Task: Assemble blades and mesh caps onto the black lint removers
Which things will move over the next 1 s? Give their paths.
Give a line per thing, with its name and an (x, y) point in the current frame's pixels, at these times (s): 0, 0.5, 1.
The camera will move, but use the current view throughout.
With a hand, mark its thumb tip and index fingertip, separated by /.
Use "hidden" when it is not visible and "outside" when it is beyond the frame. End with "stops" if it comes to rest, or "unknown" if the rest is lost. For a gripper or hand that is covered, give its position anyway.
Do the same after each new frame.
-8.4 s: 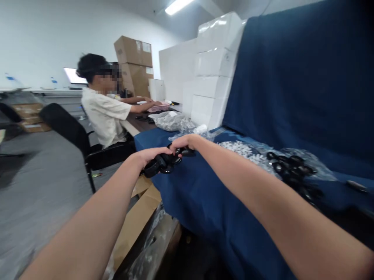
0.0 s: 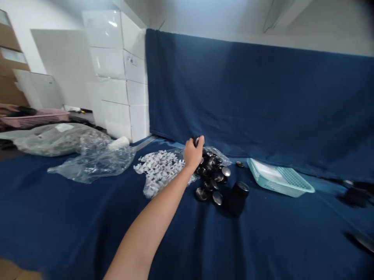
black lint remover: (237, 199) (237, 199) (242, 193)
left hand: (202, 140)/(198, 144) (221, 183)/(216, 175) (221, 177)/(221, 167)

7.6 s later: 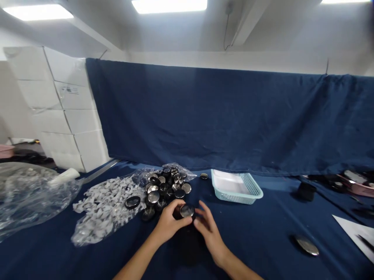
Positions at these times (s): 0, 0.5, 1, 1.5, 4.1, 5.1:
black lint remover: (187, 229) (196, 231) (196, 230) (204, 236) (200, 227) (195, 226)
left hand: (191, 218)/(188, 207) (189, 224)/(188, 203) (187, 219)/(187, 205) (193, 226)/(190, 206) unknown
right hand: (197, 221)/(199, 204) (204, 215)/(197, 206) (199, 217)/(197, 207) (202, 212)/(193, 226) (199, 208)/(191, 222) (200, 213)/(197, 208)

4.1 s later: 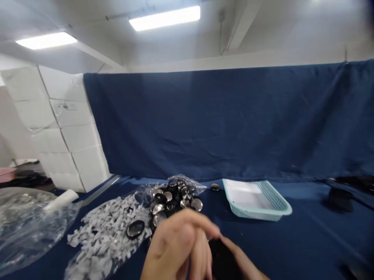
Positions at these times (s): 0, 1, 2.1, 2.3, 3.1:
black lint remover: (223, 261) (215, 259) (216, 251) (216, 249) (210, 249)
right hand: (218, 233)/(210, 254) (221, 241)/(215, 232) (224, 241)/(217, 228) (223, 240)/(216, 232) (211, 233)/(204, 216)

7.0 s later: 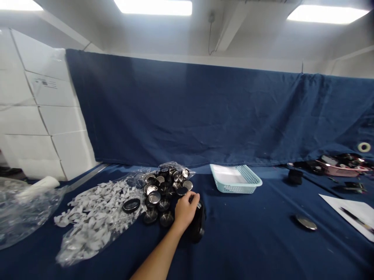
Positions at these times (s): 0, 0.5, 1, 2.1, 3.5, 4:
black lint remover: (198, 222) (199, 216) (202, 234) (203, 229) (201, 233) (200, 234)
left hand: (196, 194)/(197, 198) (198, 195)/(198, 198) (208, 209)/(211, 209) (207, 206)/(209, 212) (207, 205)/(209, 212) (207, 206)/(210, 206)

